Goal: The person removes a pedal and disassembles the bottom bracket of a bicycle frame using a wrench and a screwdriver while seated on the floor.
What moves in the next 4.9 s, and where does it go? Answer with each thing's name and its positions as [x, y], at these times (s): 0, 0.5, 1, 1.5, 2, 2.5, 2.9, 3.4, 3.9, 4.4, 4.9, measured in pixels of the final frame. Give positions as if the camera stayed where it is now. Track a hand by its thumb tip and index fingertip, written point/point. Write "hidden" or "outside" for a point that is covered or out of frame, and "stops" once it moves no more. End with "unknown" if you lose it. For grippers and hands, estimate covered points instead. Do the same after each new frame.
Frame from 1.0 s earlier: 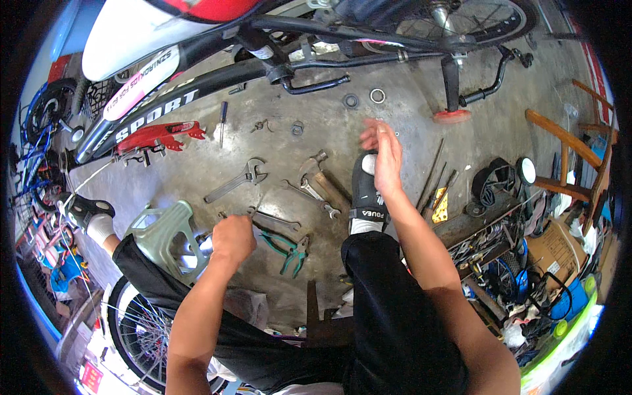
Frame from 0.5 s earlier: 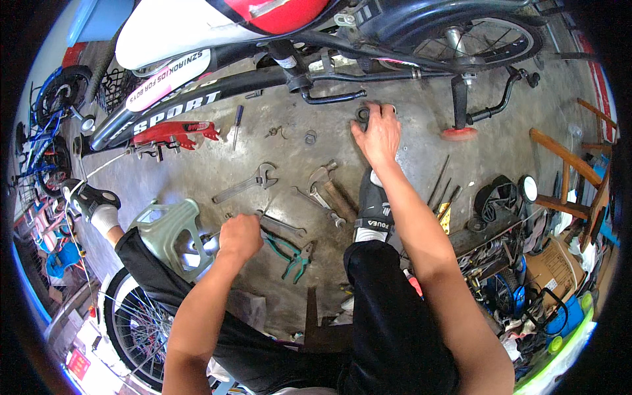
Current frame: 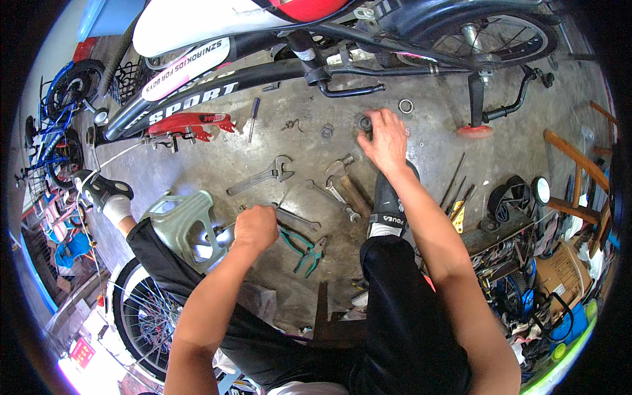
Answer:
children's bicycle with red and white saddle: [308, 57] [308, 57] [308, 57] [308, 57] [308, 57] [308, 57] [308, 57] [308, 57] [308, 57] [308, 57] [332, 48]
red-handled screwdriver: [278, 203] [278, 203] [280, 203] [279, 204] [278, 204] [269, 213] [301, 205] [311, 205] stops
dark round bearing cup: [365, 124] [343, 126] [335, 116] [375, 116] [417, 119] [425, 133] stops
right hand: [365, 131]/[371, 114] [342, 138]/[345, 117] [325, 139]/[324, 126] [322, 140]/[321, 133] [410, 124]/[417, 113] [429, 139]/[437, 124] [439, 168]/[443, 157] [448, 165]/[448, 149] [516, 92]/[507, 75] [496, 90]/[486, 83] [492, 68]/[477, 74]

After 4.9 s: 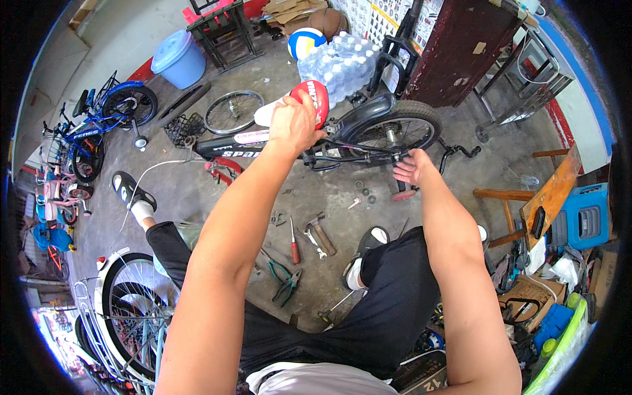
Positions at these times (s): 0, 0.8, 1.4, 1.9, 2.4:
children's bicycle with red and white saddle: [318, 146] [305, 146] [294, 140] [258, 147] [238, 150]
left hand: [321, 134]/[298, 95] [332, 108]/[300, 75] [287, 107]/[250, 69] [205, 140]/[177, 112] [160, 142]/[147, 119]
right hand: [406, 151]/[402, 158] [375, 130]/[369, 133] [367, 114]/[360, 118] [325, 99]/[319, 104] [281, 110]/[281, 107]

